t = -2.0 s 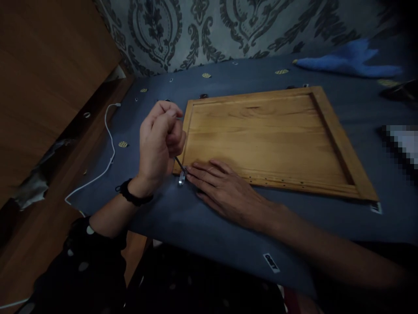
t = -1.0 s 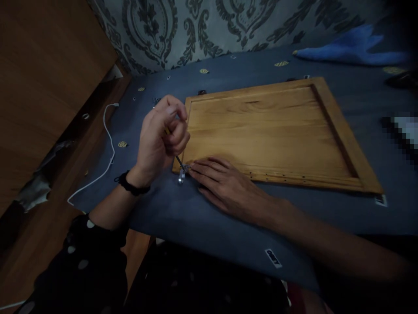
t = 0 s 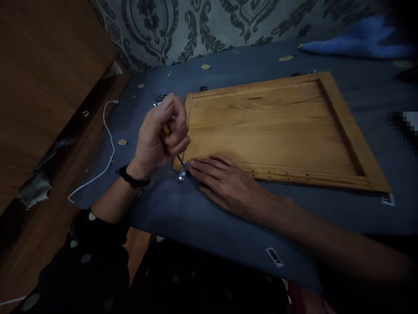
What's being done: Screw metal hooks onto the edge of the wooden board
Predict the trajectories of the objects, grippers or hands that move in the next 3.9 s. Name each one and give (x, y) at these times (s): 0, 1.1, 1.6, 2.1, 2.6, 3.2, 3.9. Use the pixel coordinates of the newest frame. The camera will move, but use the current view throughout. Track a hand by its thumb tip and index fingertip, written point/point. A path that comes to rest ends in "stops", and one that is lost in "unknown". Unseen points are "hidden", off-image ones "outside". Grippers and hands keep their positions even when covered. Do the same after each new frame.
yellow and black screwdriver: (171, 140) (172, 143) (171, 143) (170, 143) (172, 145) (174, 148) (174, 149)
left hand: (176, 70)/(176, 131) (166, 71)/(178, 130) (191, 92)/(175, 130) (182, 85)/(175, 130) (187, 95)/(188, 122) (202, 79)/(185, 129) (205, 75)/(184, 135)

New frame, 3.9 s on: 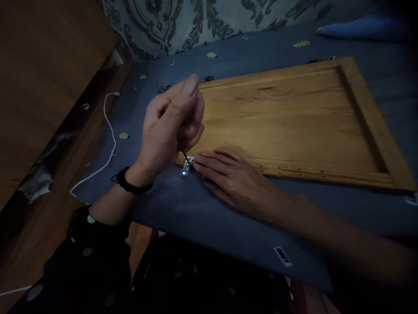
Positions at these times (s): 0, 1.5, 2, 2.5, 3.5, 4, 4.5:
yellow and black screwdriver: (179, 140) (132, 135) (171, 159) (203, 179) (231, 140) (213, 133) (216, 129)
left hand: (221, 42)/(190, 124) (117, 76)/(131, 124) unknown

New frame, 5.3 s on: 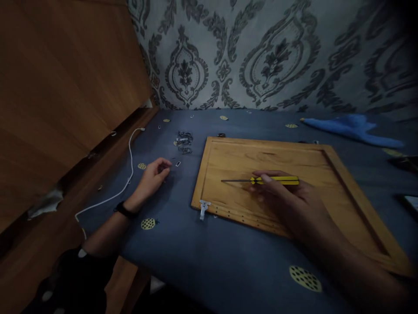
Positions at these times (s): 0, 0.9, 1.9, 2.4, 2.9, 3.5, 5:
yellow and black screwdriver: (260, 181) (251, 185) (242, 189) (249, 190) stops
silver metal hook: hidden hidden (221, 191) (222, 199) (221, 200) (223, 217) (219, 215)
left hand: (170, 168)/(172, 166) (181, 151)/(178, 147) (224, 182)/(217, 184) (224, 184)/(223, 182) (220, 181)/(221, 179) (218, 236)/(233, 198) (216, 230)/(235, 198)
right hand: (258, 172)/(254, 174) (254, 183)/(256, 183) (240, 202)/(232, 192) (225, 213)/(221, 214) (220, 215)/(220, 221) (215, 227)/(221, 234) (232, 229)/(222, 218)

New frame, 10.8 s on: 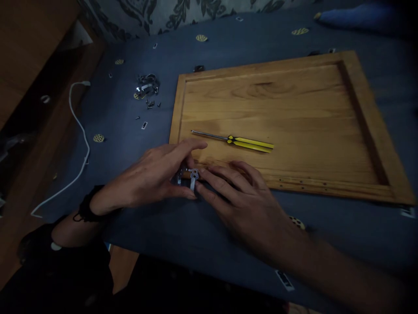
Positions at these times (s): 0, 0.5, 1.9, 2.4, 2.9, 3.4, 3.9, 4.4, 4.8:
left hand: (193, 193)/(209, 149) (193, 193)/(209, 148) (193, 194)/(209, 149) (194, 193)/(211, 150) (195, 196)/(211, 152) (180, 151)/(185, 120) (178, 149)/(192, 135) (183, 157)/(198, 147) (183, 158)/(200, 149)

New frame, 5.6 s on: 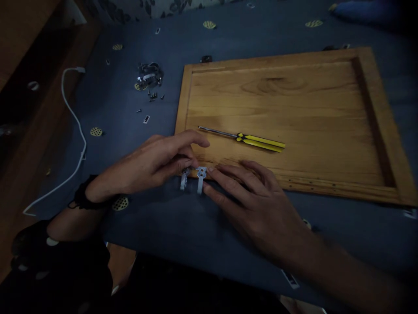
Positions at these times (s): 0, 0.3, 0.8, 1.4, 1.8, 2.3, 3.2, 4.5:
small metal screw: (138, 110) (138, 110) (138, 110) hidden hidden hidden (206, 169) hidden
left hand: (197, 162)/(212, 149) (196, 161)/(211, 148) (197, 159)/(210, 146) (135, 104)/(139, 102) (135, 109)/(140, 110) (134, 115)/(141, 116) (204, 170)/(203, 169) (205, 201)/(209, 141)
right hand: (219, 199)/(201, 185) (219, 201)/(200, 185) (217, 198)/(200, 184) (217, 190)/(201, 186) (220, 189)/(201, 185) (215, 192)/(200, 184) (218, 191)/(202, 184) (215, 194)/(201, 185)

